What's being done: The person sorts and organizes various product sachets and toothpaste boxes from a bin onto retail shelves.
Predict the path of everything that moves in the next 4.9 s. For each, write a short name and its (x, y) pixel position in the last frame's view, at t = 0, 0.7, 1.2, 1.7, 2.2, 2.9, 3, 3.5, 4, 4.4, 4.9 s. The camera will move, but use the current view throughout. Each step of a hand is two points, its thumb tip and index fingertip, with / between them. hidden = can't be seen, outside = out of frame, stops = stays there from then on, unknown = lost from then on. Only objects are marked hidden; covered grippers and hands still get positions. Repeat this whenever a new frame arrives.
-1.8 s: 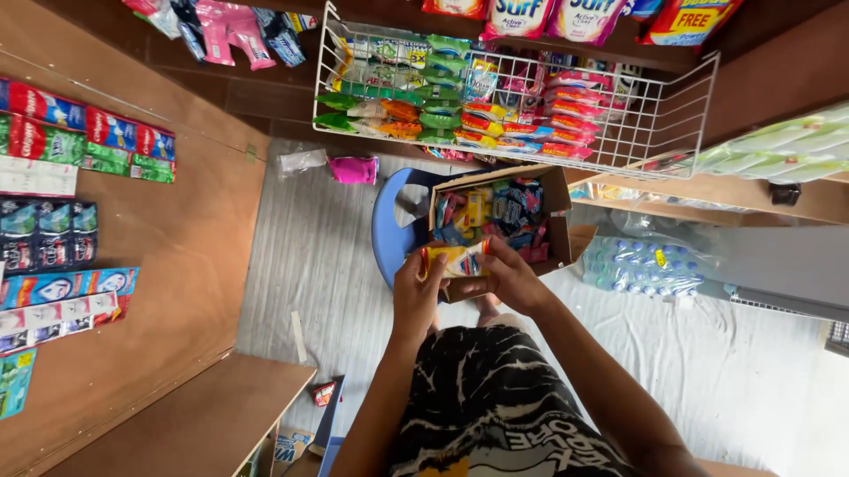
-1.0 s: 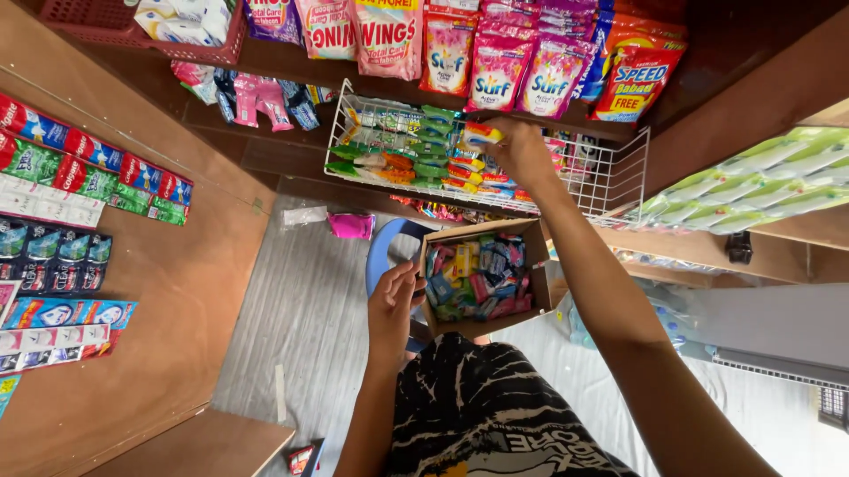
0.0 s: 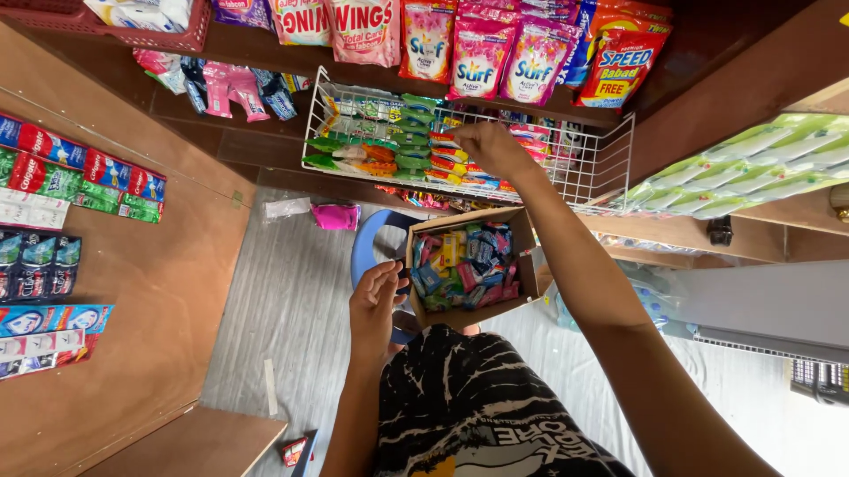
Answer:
yellow Safeguard soap packet: hidden hidden hidden (452, 249) (448, 257) (453, 283) (468, 284) (451, 265) (479, 112) (457, 127) (458, 135)
left hand: (393, 274)/(396, 264) (395, 278)/(395, 265) (421, 289)/(423, 276) (457, 283)/(452, 273) (449, 257)/(444, 261) (455, 282)/(447, 277) (466, 287)/(459, 283) (434, 276)/(436, 263) (387, 279)/(389, 270) (367, 279)/(373, 273) (371, 277)/(374, 269)
right hand: (457, 141)/(449, 134) (466, 151)/(466, 131) (495, 294)/(490, 281) (516, 308)/(503, 287) (525, 322)/(516, 307) (485, 303)/(482, 273) (478, 302)/(475, 269) (462, 272)/(456, 254) (489, 108)/(486, 93) (460, 128)/(457, 120) (465, 138)/(463, 131)

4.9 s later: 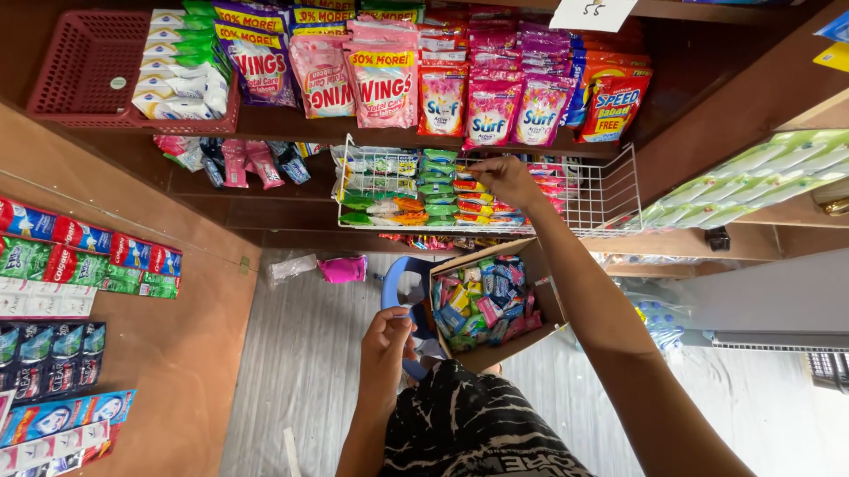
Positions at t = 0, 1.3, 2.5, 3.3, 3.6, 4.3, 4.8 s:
yellow Safeguard soap packet: hidden (461, 287) (461, 287) (459, 292) (482, 300) (464, 324) (457, 333)
left hand: (407, 321)/(409, 313) (439, 325)/(444, 325) (465, 312)/(458, 304) (450, 294)/(451, 285) (478, 310)/(477, 296) (436, 338)/(440, 318) (456, 336)/(458, 321)
right hand: (475, 174)/(472, 167) (511, 340)/(504, 330) (491, 354)/(490, 342) (488, 361)/(485, 350) (491, 357)/(488, 350) (485, 322)/(473, 312) (458, 349)/(458, 324)

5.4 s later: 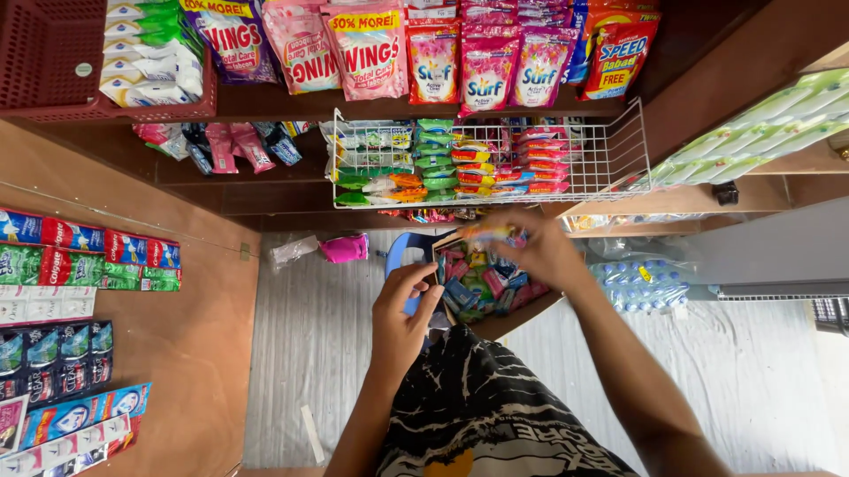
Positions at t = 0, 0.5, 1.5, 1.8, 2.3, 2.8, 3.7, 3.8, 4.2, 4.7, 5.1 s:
yellow Safeguard soap packet: (491, 235) (474, 128) (468, 133) (457, 137) stops
yellow Safeguard soap packet: hidden hidden hidden hidden (476, 249) (476, 249) (475, 252) (475, 252) (493, 258) (505, 286) (482, 273)
left hand: (442, 289)/(436, 267) (420, 303)/(416, 285) (435, 300)/(430, 280) (452, 296)/(447, 277) (484, 299)/(486, 300) (474, 277)/(469, 275) (470, 264)/(467, 266) (472, 261)/(470, 260) (486, 274)/(485, 270) (483, 280)/(475, 264) (449, 269)/(460, 262)
right hand: (488, 247)/(485, 226) (474, 137)/(476, 117) (480, 140)/(480, 127) (523, 198)/(521, 190) (513, 299)/(515, 297) (510, 315)/(511, 310) (507, 316)/(507, 312) (507, 316)/(507, 311) (498, 308)/(511, 277) (492, 300)/(489, 284) (500, 286)/(490, 273)

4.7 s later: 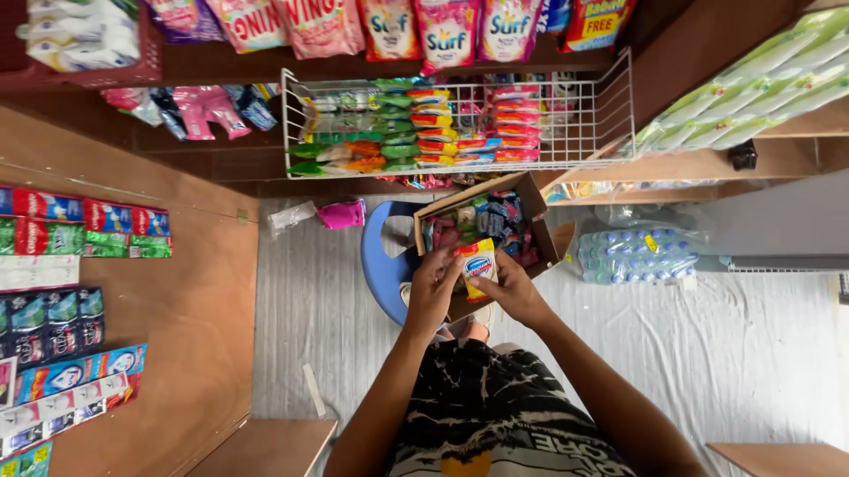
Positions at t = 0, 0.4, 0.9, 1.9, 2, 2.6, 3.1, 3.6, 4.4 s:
yellow Safeguard soap packet: (478, 266) (449, 251) (414, 249) (402, 253) (403, 253) (410, 254) (436, 272) (453, 249) (451, 238)
left hand: (460, 259)/(454, 241) (420, 247)/(434, 239) (377, 247)/(392, 245) (361, 252)/(379, 248) (360, 251)/(376, 245) (366, 251)/(383, 249) (426, 265)/(427, 255) (418, 277)/(414, 265) (428, 276)/(433, 274)
right hand: (473, 279)/(472, 262) (479, 265)/(471, 251) (467, 254)/(454, 242) (455, 257)/(450, 257) (456, 257)/(449, 257) (464, 256)/(453, 258) (433, 294)/(432, 265) (457, 253)/(454, 231) (462, 237)/(463, 218)

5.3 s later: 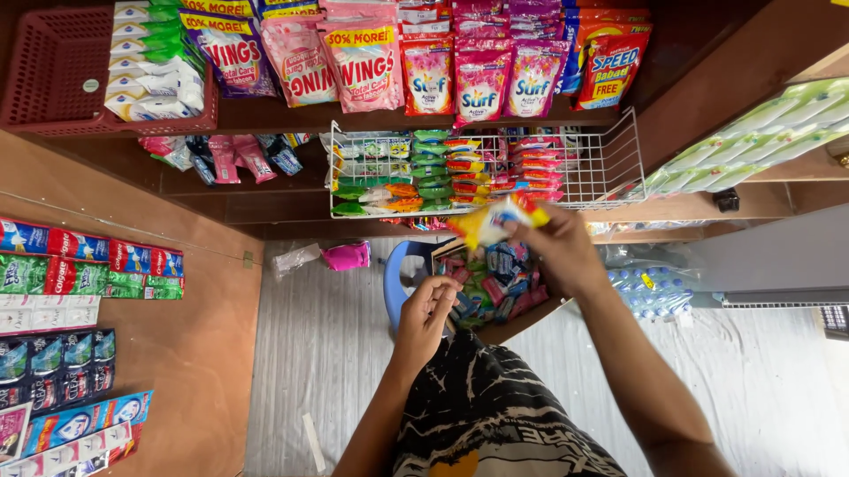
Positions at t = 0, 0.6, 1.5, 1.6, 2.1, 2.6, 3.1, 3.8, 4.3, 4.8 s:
yellow Safeguard soap packet: (497, 220) (475, 118) (464, 128) stops
left hand: (454, 291)/(459, 287) (421, 289)/(422, 288) (423, 285)/(424, 284) (423, 285)/(423, 284) (427, 284)/(428, 284) (453, 297)/(452, 318) (482, 307)/(482, 291) (480, 298)/(473, 296) (470, 263)/(464, 256) (470, 258)/(461, 250)
right hand: (509, 227)/(504, 215) (480, 125)/(476, 103) (469, 133)/(461, 122) (470, 130)/(462, 122) (488, 124)/(485, 115) (538, 277)/(532, 287) (509, 313)/(517, 300) (510, 332)/(508, 309) stops

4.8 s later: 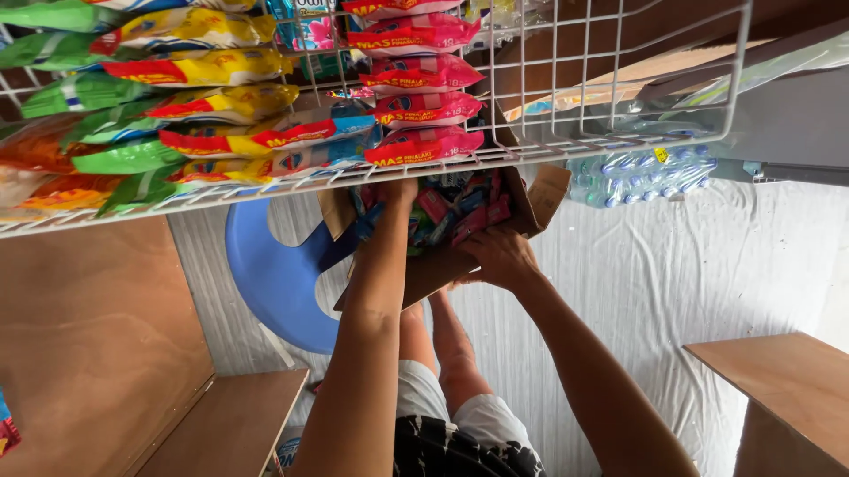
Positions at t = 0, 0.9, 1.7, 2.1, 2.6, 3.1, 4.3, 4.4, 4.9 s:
white and gold soap packet: hidden (398, 339) (187, 355) (134, 331) outside (115, 87) (110, 102) (115, 96) (110, 90)
left hand: (416, 158)/(402, 146) (366, 330)/(382, 319) (139, 348)/(165, 333) (109, 332)/(124, 315) (59, 318)/(85, 304) (56, 318)/(91, 311) (78, 311)/(111, 305) (79, 310)/(112, 302) (82, 307)/(118, 300)
right hand: (458, 287)/(462, 248) (434, 294)/(405, 294) (286, 316)/(251, 301) (228, 290)/(199, 284) outside (117, 87)/(96, 63) (113, 110)/(90, 89) (116, 103)/(115, 86) (128, 112)/(120, 74)

